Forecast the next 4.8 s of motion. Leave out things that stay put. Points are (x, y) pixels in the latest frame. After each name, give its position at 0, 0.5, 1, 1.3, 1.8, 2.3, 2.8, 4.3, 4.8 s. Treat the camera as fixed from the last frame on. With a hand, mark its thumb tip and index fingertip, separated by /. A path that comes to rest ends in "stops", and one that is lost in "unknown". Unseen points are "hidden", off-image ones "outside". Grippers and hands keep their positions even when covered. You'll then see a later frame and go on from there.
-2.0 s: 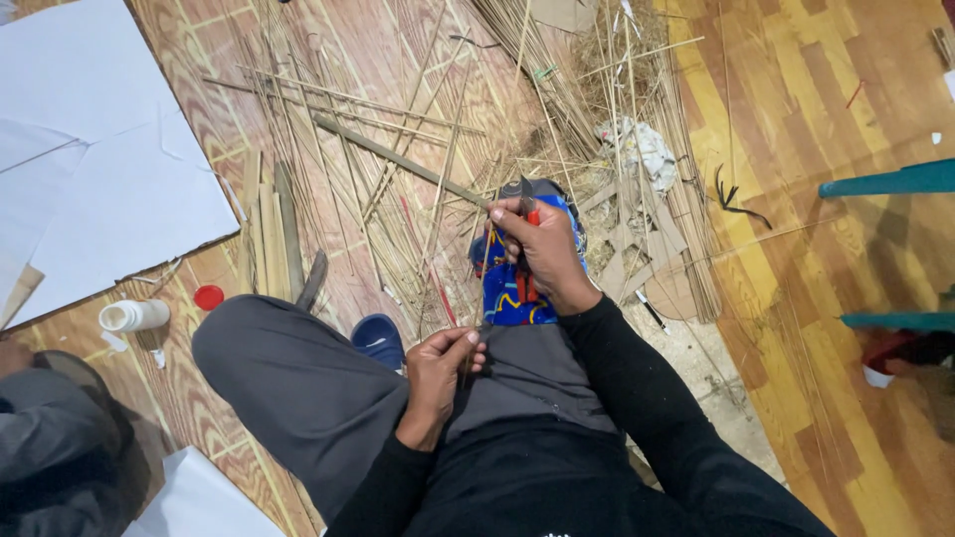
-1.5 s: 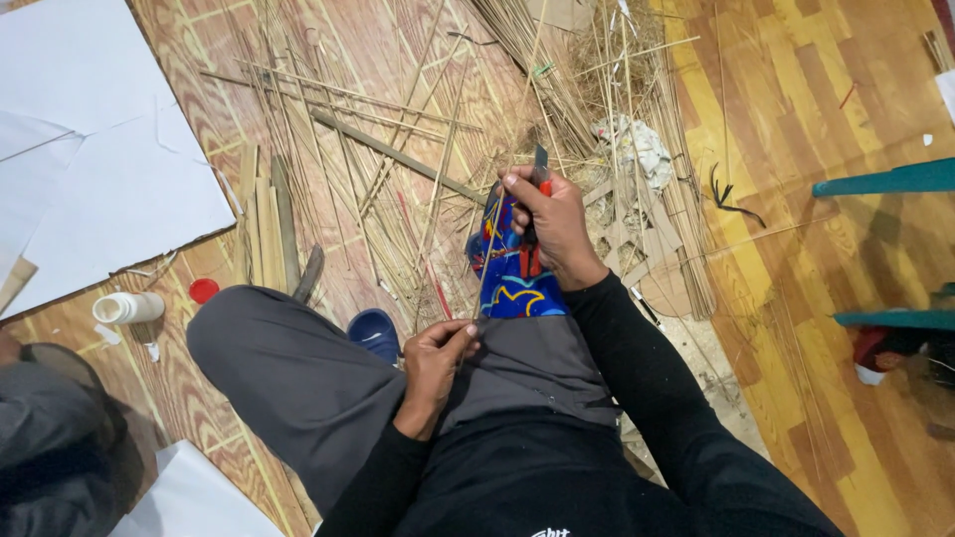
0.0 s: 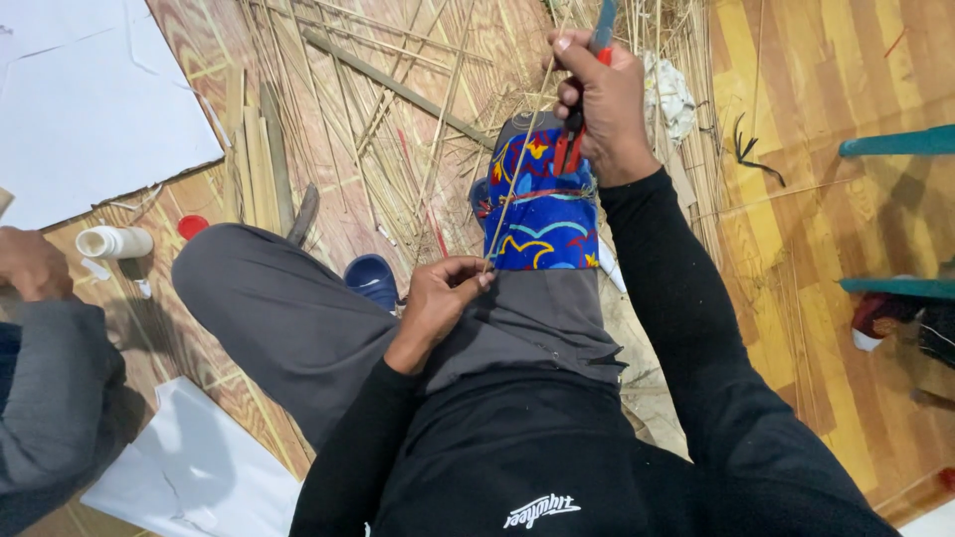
thin bamboo stick: (534, 122) (507, 158) (502, 161) (529, 144) (564, 148) (550, 175) (547, 171) (551, 154) (555, 154)
red utility knife: (586, 87) (547, 174) (535, 213) (562, 176) (603, 172) (577, 254) stops
left hand: (491, 277)/(489, 264) (492, 245)/(491, 237) (488, 236)/(490, 229) (494, 256)/(493, 249) (507, 256)/(510, 252) (516, 249)/(518, 249) (511, 250)/(514, 248) (506, 258)/(510, 256) (490, 289)/(493, 286)
right hand: (559, 43)/(560, 39) (509, 139)/(511, 130) (493, 186)/(492, 175) (533, 131)/(528, 124) (577, 140)/(568, 138) (535, 253)/(532, 241) (531, 247)/(527, 239) stops

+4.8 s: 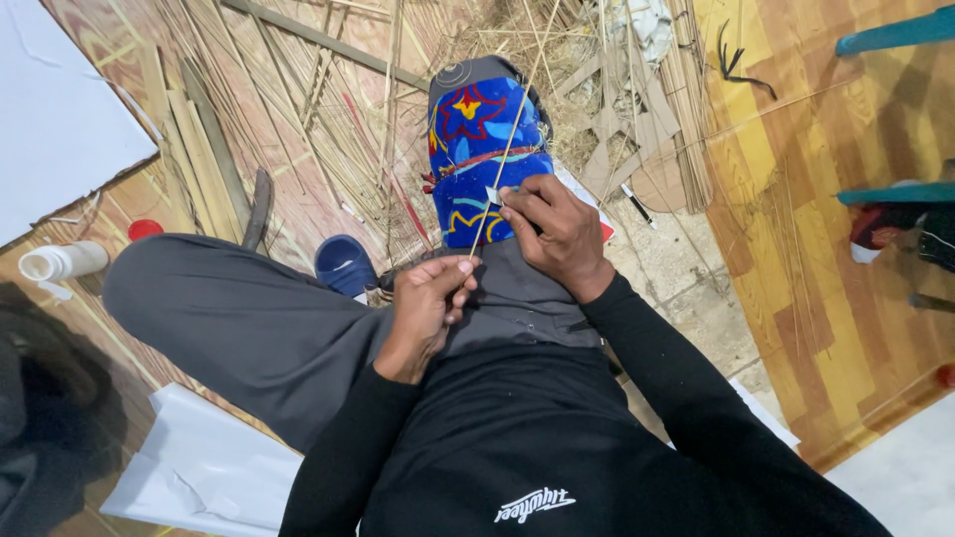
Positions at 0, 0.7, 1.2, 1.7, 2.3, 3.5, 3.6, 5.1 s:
thin bamboo stick: (522, 104) (527, 100) (515, 131) (520, 130) (493, 202) (424, 332) (418, 339) (536, 67)
red utility knife: (549, 215) (552, 214) (548, 215) (552, 214) (552, 215) (554, 211) (554, 210) (555, 194)
left hand: (470, 263)/(475, 258) (470, 269)/(476, 265) (450, 308)/(457, 303) (450, 307)/(459, 300) (408, 389)/(417, 388) (316, 508)/(327, 511) (311, 519)/(321, 520) (494, 203)/(501, 203)
right hand: (504, 210)/(503, 202) (506, 206)/(504, 198) (503, 209)/(501, 204) (507, 208)/(506, 198) (510, 206)/(510, 188) (514, 191)/(514, 183) (515, 190)/(515, 181) (513, 192)/(511, 188)

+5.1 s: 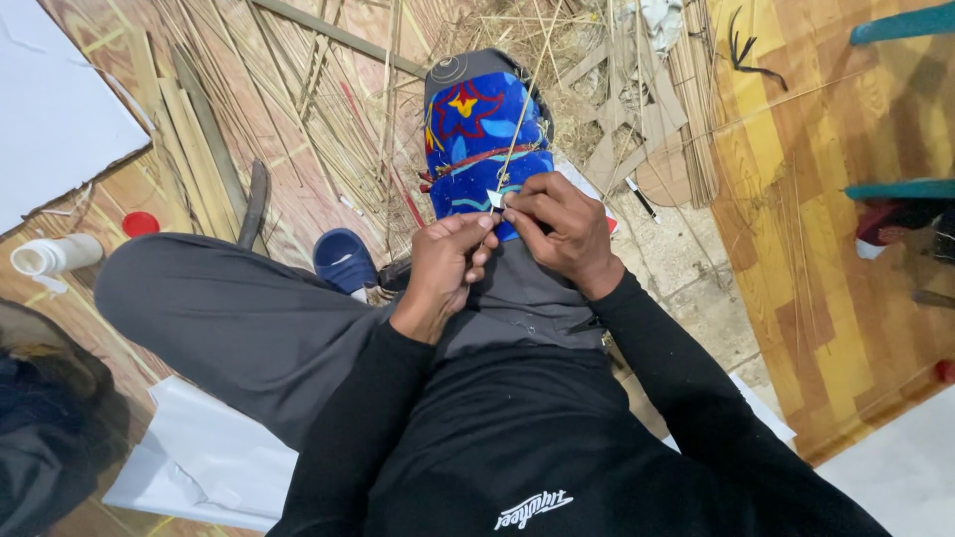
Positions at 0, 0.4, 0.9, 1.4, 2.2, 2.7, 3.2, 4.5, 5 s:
thin bamboo stick: (534, 78) (534, 81) (536, 85) (528, 127) (458, 262) (513, 222) (474, 271) (452, 301) (503, 119)
red utility knife: (552, 212) (552, 213) (553, 215) (554, 215) (558, 209) (577, 202) (565, 201) (561, 187) (568, 232)
left hand: (489, 217)/(497, 216) (492, 221)/(499, 220) (487, 232)/(493, 229) (452, 298)/(460, 294) (349, 441)/(362, 440) (389, 377)/(400, 378) (362, 439)/(373, 437) (354, 487)/(365, 488) (435, 304)/(441, 295)
right hand: (508, 209)/(506, 205) (507, 207)/(507, 205) (506, 207)/(506, 204) (508, 204)/(508, 201) (520, 189)/(523, 184) (542, 189)/(547, 179) (531, 192)/(537, 183) (531, 167)/(537, 158) (536, 203)/(530, 194)

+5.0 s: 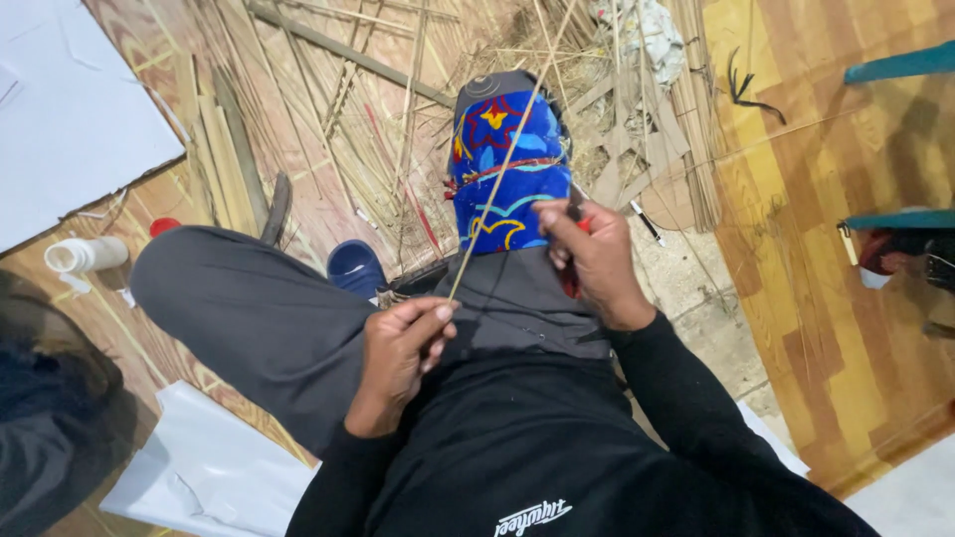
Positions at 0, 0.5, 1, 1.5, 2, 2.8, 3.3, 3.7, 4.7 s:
thin bamboo stick: (516, 137) (570, 140) (569, 136) (537, 108) (548, 101) (548, 106) (549, 118) (551, 114) (549, 131)
left hand: (445, 308)/(451, 301) (499, 281)/(502, 276) (500, 282)/(502, 277) (489, 246)/(494, 241) (495, 243)/(498, 237) (494, 241)/(496, 234) (487, 257)/(491, 253) (494, 244)/(496, 238) (474, 275)/(476, 269)
right hand: (545, 213)/(540, 206) (531, 213)/(535, 211) (538, 199)/(541, 200) (518, 233)/(519, 217) (513, 234)/(512, 228) (517, 230)/(513, 227) (518, 222)/(518, 218) (517, 224)/(517, 220) (521, 220)/(521, 212)

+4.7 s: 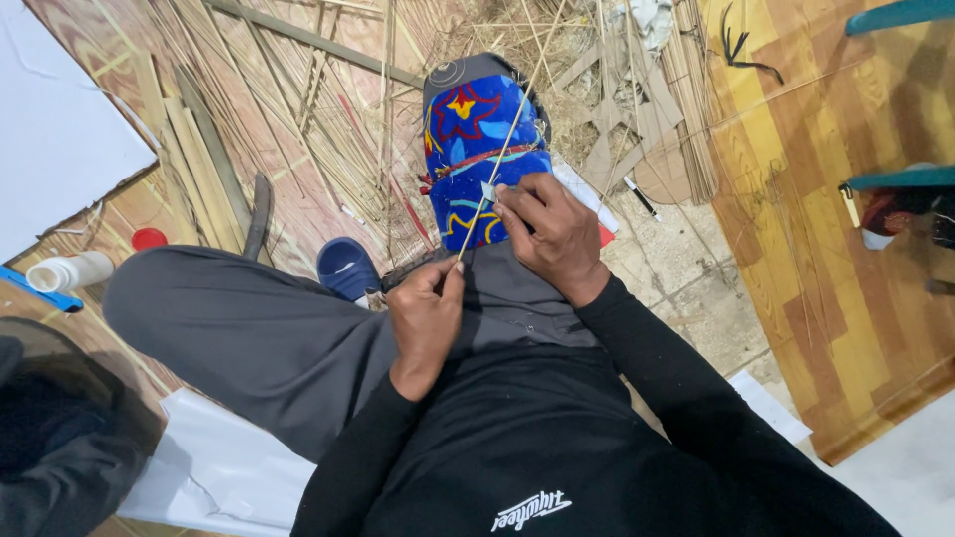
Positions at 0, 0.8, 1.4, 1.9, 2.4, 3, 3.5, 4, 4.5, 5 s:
thin bamboo stick: (522, 107) (495, 183) (514, 150) (481, 214) (453, 264) (417, 328) (330, 289) (459, 156) (444, 136) (466, 98)
red utility knife: (548, 215) (554, 210) (555, 214) (555, 209) (557, 207) (556, 196) (553, 182) (502, 176) (487, 148) (501, 112)
left hand: (455, 265)/(457, 259) (406, 366)/(407, 359) (434, 320)/(437, 316) (389, 397)/(393, 387) (348, 454)/(347, 444) (316, 499)/(321, 493) (345, 398)/(348, 384) (444, 272)/(443, 265) (450, 172)/(447, 163) (460, 187)/(457, 177)
right hand: (498, 205)/(498, 197) (506, 196)/(507, 186) (505, 204)/(507, 194) (509, 194)/(508, 185) (512, 188)/(512, 180) (519, 173)/(517, 165) (506, 169)/(497, 157) (451, 141)/(449, 128) (435, 122)/(434, 110) (461, 67)/(465, 59)

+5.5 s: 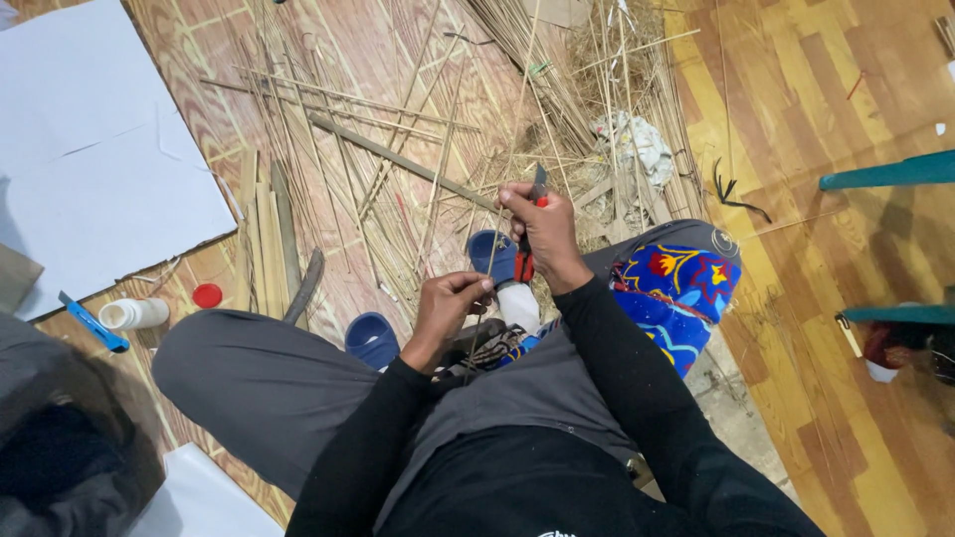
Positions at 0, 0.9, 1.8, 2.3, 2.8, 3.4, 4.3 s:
thin bamboo stick: (506, 182) (483, 222) (484, 195) (491, 186) (557, 166) (548, 205) (622, 157)
red utility knife: (531, 224) (513, 254) (508, 261) (506, 268) (570, 209) (606, 170) (628, 249)
left hand: (490, 282)/(488, 277) (476, 279)/(477, 275) (461, 270)/(466, 268) (465, 269)/(469, 269) (469, 306)/(472, 308) (437, 368)/(443, 370) (545, 269)/(548, 269)
right hand: (501, 192)/(506, 187) (479, 229)/(482, 223) (474, 238)/(480, 233) (466, 249)/(473, 245) (549, 166)/(551, 169) (606, 119)/(606, 121) (604, 203)/(596, 207)

